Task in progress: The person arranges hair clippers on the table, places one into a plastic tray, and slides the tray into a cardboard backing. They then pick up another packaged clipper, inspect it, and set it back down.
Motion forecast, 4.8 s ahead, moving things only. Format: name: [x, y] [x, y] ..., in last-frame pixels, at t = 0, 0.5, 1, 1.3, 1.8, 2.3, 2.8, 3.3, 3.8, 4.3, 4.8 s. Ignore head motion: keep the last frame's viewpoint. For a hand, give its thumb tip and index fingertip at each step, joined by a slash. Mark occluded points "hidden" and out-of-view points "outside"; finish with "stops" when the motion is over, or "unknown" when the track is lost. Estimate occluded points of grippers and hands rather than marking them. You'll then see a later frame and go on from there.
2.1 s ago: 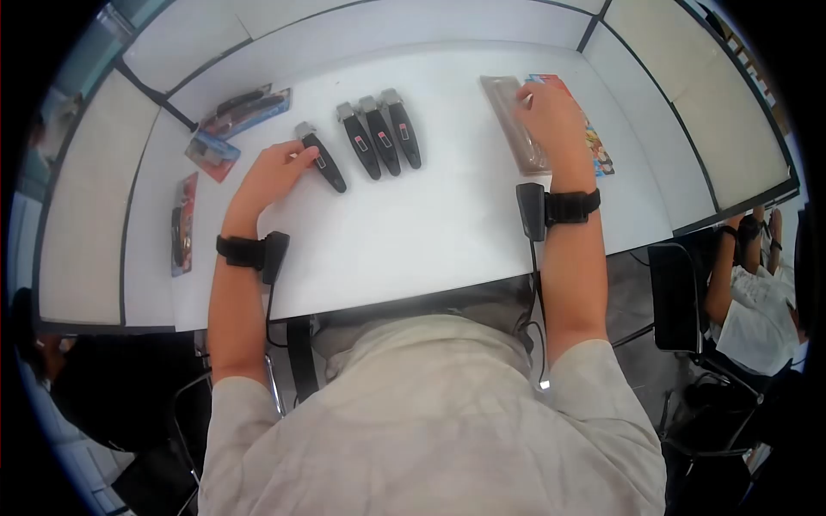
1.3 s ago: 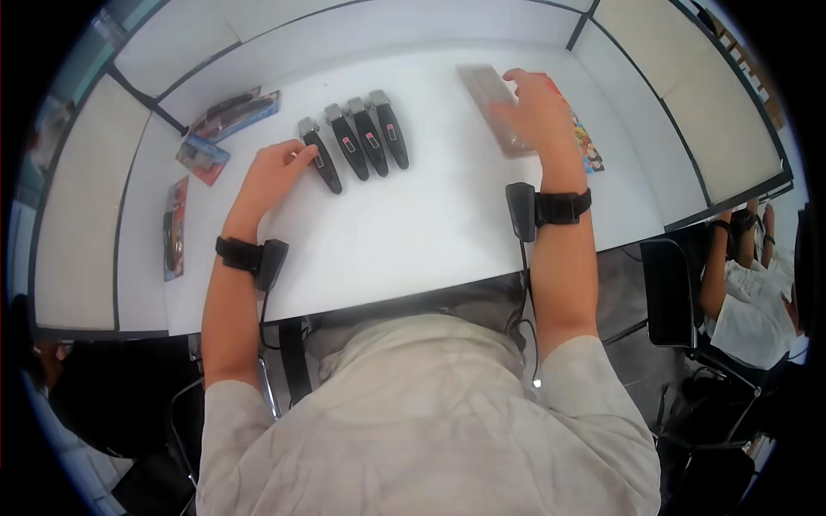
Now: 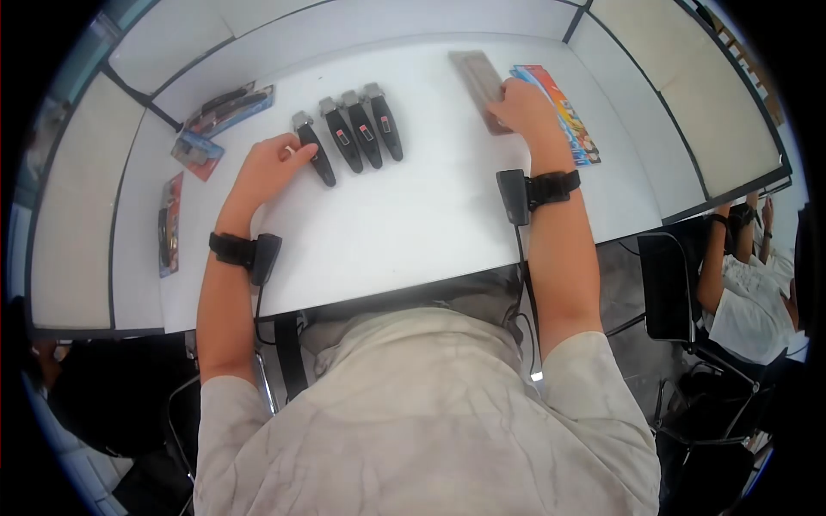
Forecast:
black clipper with metal head: [315, 151] [314, 149] [314, 143] [314, 140] [321, 139] [323, 144] [321, 138] [317, 133] [319, 132] stops
stack of clear plastic trays: [484, 92] [462, 68] [456, 60] [472, 64] stops
left hand: [313, 150]/[297, 156] [317, 183]/[291, 150] [321, 182]/[309, 127] [325, 181]/[311, 126] [336, 178]/[316, 133] [345, 177]/[318, 139] [340, 168]/[318, 124] [338, 167]/[341, 118] [339, 166]/[339, 118] [333, 165]/[338, 118] [333, 162]/[338, 116]
right hand: [494, 104]/[504, 97] [472, 102]/[477, 71] [470, 93]/[464, 71] [416, 127]/[406, 96] [392, 169]/[384, 123] [386, 165]/[388, 125] [382, 162]/[377, 118] [380, 163]/[364, 126] [379, 159]/[365, 122] stops

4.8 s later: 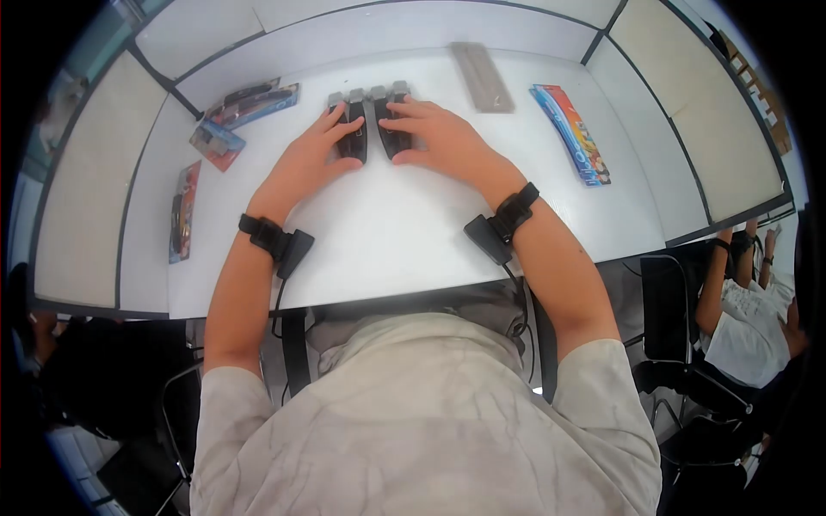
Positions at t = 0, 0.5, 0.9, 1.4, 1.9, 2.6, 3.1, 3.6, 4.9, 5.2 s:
black clipper with metal head: [341, 128] [342, 131] [345, 126] [349, 108] [355, 91] [370, 82] [362, 80] stops
black clipper with metal head: [356, 128] [360, 128] [364, 125] [369, 108] [373, 88] [382, 78] stops
black clipper with metal head: [383, 126] [387, 124] [391, 123] [388, 106] [393, 87] [400, 76] stops
black clipper with metal head: [401, 123] [406, 121] [409, 120] [409, 103] [410, 86] [415, 76] stops
colorful cardboard package backing: [258, 107] [258, 107] [258, 107] [258, 107] [258, 107] [258, 107] [258, 107] [258, 107] [269, 102] [278, 120]
left hand: [351, 163]/[359, 120] [349, 167]/[362, 118] [352, 163]/[367, 122] [366, 142]/[375, 105] [371, 118]/[377, 83] [386, 109]/[382, 76] [381, 107]/[356, 61] [381, 106]/[352, 65] [269, 104]/[270, 83] [280, 109]/[281, 107]

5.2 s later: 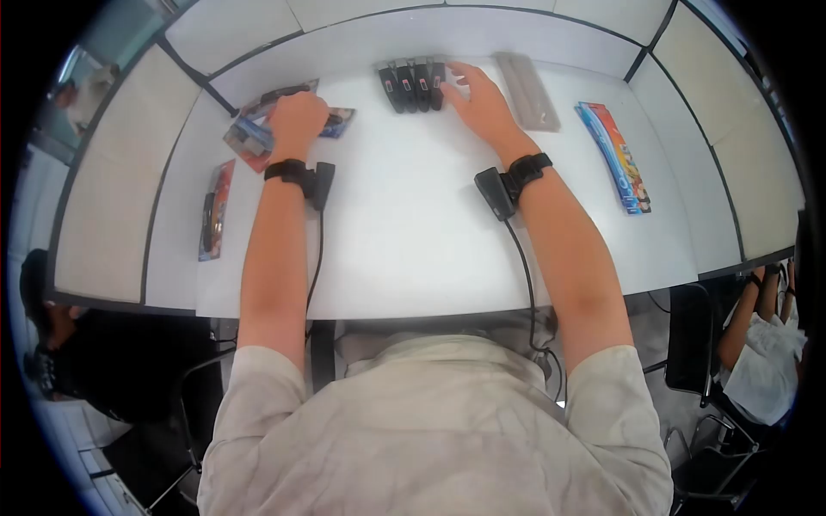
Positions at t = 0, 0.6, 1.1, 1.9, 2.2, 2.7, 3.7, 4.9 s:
colorful cardboard package backing: [310, 121] [397, 216] [423, 215] [424, 211] [422, 210] [422, 212] [415, 201] [425, 197]
clear plastic tray: hidden [392, 214] [419, 214] [420, 210] [418, 209] [419, 210] [411, 199] [417, 195]
black clipper with metal head: hidden [390, 214] [421, 215] [422, 210] [422, 211] [423, 211] [412, 209] [408, 196]
left hand: [311, 110]/[312, 108] [373, 163]/[354, 125] [403, 186]/[389, 143] [410, 182]/[382, 133] [406, 184]/[378, 137] [404, 181]/[381, 134] [389, 137]/[405, 128] [400, 201]/[403, 159]
right hand: [442, 88]/[451, 67] [450, 85]/[455, 67] [449, 90]/[448, 75] [448, 93]/[448, 77] [449, 92]/[449, 77] [449, 93]/[448, 78] [421, 124]/[418, 127] [464, 139]/[477, 153]

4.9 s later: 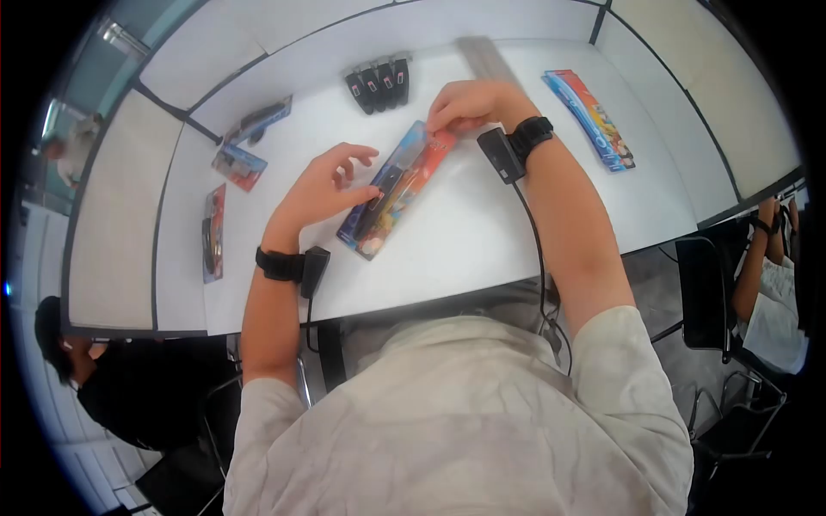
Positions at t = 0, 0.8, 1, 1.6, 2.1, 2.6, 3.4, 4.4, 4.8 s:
colorful cardboard package backing: [395, 188] [388, 152] [385, 153] [376, 154] [376, 153] [377, 153] [377, 152] [447, 198] [533, 161]
clear plastic tray: [392, 188] [384, 152] [380, 153] [362, 155] [361, 156] [360, 156] [355, 156] [357, 183] [364, 180]
black clipper with metal head: [385, 191] [365, 156] [360, 156] [340, 157] [338, 158] [338, 158] [337, 156] [342, 176] [348, 174]
left hand: [376, 196]/[374, 157] [358, 173]/[356, 152] [355, 171]/[354, 150] [330, 175]/[331, 153] [329, 175]/[330, 154] [329, 176]/[330, 153] [326, 173]/[328, 154] [327, 191]/[334, 168] [327, 190]/[334, 166]
right hand: [430, 127]/[445, 138] [432, 130]/[441, 139] [433, 130]/[443, 140] [433, 132]/[439, 139] [434, 133]/[438, 139] [434, 131]/[439, 139] [442, 131]/[452, 137] [534, 198]/[543, 213] [617, 164]/[610, 159]

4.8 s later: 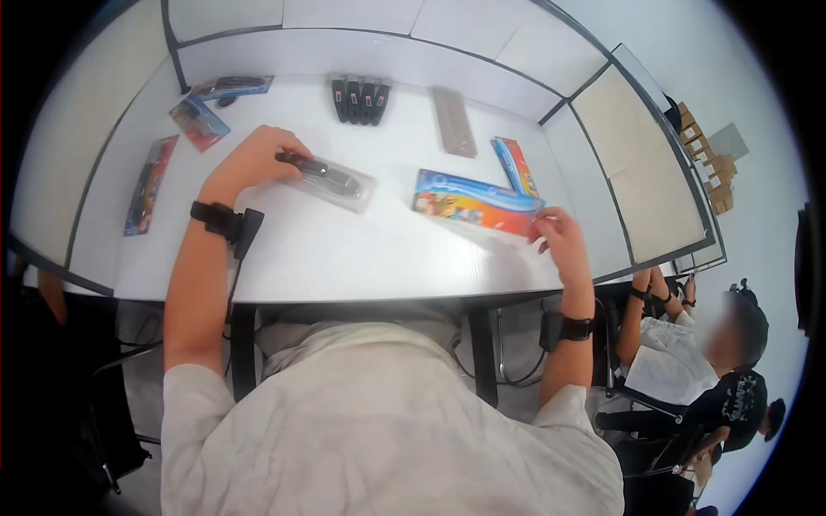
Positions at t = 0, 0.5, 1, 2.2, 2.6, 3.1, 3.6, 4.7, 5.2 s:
stack of clear plastic trays: [453, 121] [453, 121] [453, 121] [453, 121] [453, 121] [453, 121] [453, 121] [457, 118] [436, 125]
colorful cardboard package backing: [478, 205] [545, 186] [521, 182] [514, 164] stops
clear plastic tray: [328, 179] [329, 179] [331, 179] [409, 130] [410, 113] [408, 115] [432, 91] [457, 118] [436, 124]
black clipper with metal head: [316, 169] [315, 169] [317, 168] [411, 131] [412, 116] stops
left hand: [292, 177]/[306, 157] [293, 175]/[305, 156] [294, 178]/[305, 157] [324, 175]/[317, 185] [323, 177]/[315, 185] [326, 177]/[316, 184] [326, 176]/[316, 184] [324, 177]/[316, 183] [362, 153]/[371, 145]
right hand: [539, 223]/[534, 218] [561, 138]/[552, 133] [513, 169]/[525, 155] [405, 127]/[418, 104] [409, 135]/[411, 113] [403, 125]/[401, 114] [436, 105]/[433, 89] [449, 136]/[469, 100] [416, 131]/[436, 121]

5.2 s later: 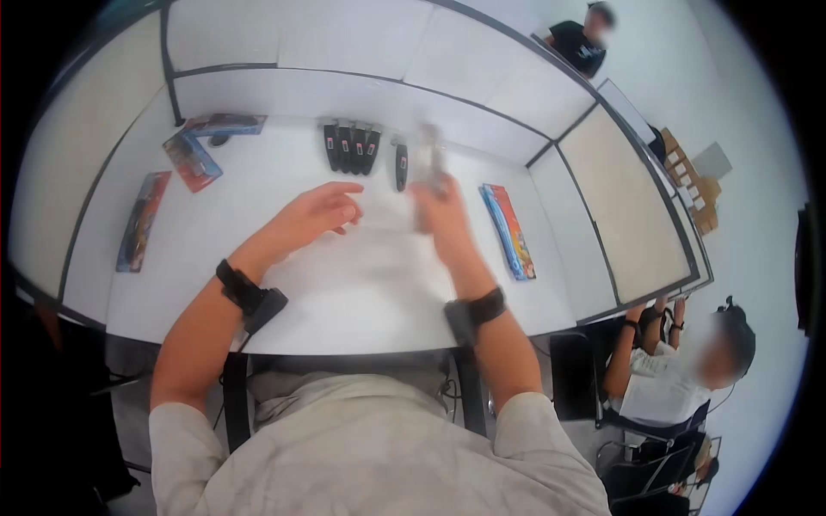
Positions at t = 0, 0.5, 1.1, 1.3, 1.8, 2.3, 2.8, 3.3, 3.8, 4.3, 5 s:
stack of clear plastic trays: [429, 178] [336, 199] [336, 200] [340, 201] [342, 199] [336, 193] [201, 175] hidden hidden hidden hidden
stack of colorful backing cards: [508, 231] [508, 231] [506, 228] [501, 206] [373, 152] [365, 173] [225, 139] hidden hidden hidden hidden
colorful cardboard package backing: [510, 231] [509, 229] [509, 228] [507, 207] [369, 156] [361, 174] [276, 128] hidden hidden hidden hidden
clear plastic tray: [429, 178] [336, 199] [337, 200] [341, 201] [341, 200] [335, 193] [200, 174] hidden hidden hidden hidden
left hand: [357, 213]/[365, 201] [336, 194]/[347, 186] [330, 190]/[347, 180] [332, 198]/[354, 186] [334, 206]/[349, 191] [331, 202]/[343, 187] [181, 218]/[198, 156] unknown
right hand: [410, 187]/[428, 174] [455, 203]/[482, 173] [507, 242]/[519, 247] [512, 216]/[509, 216] [362, 195]/[360, 191] [365, 196]/[348, 204] [376, 199]/[371, 185] [372, 206]/[367, 187] [369, 207]/[365, 191] [368, 209]/[363, 193] [373, 208]/[365, 200]

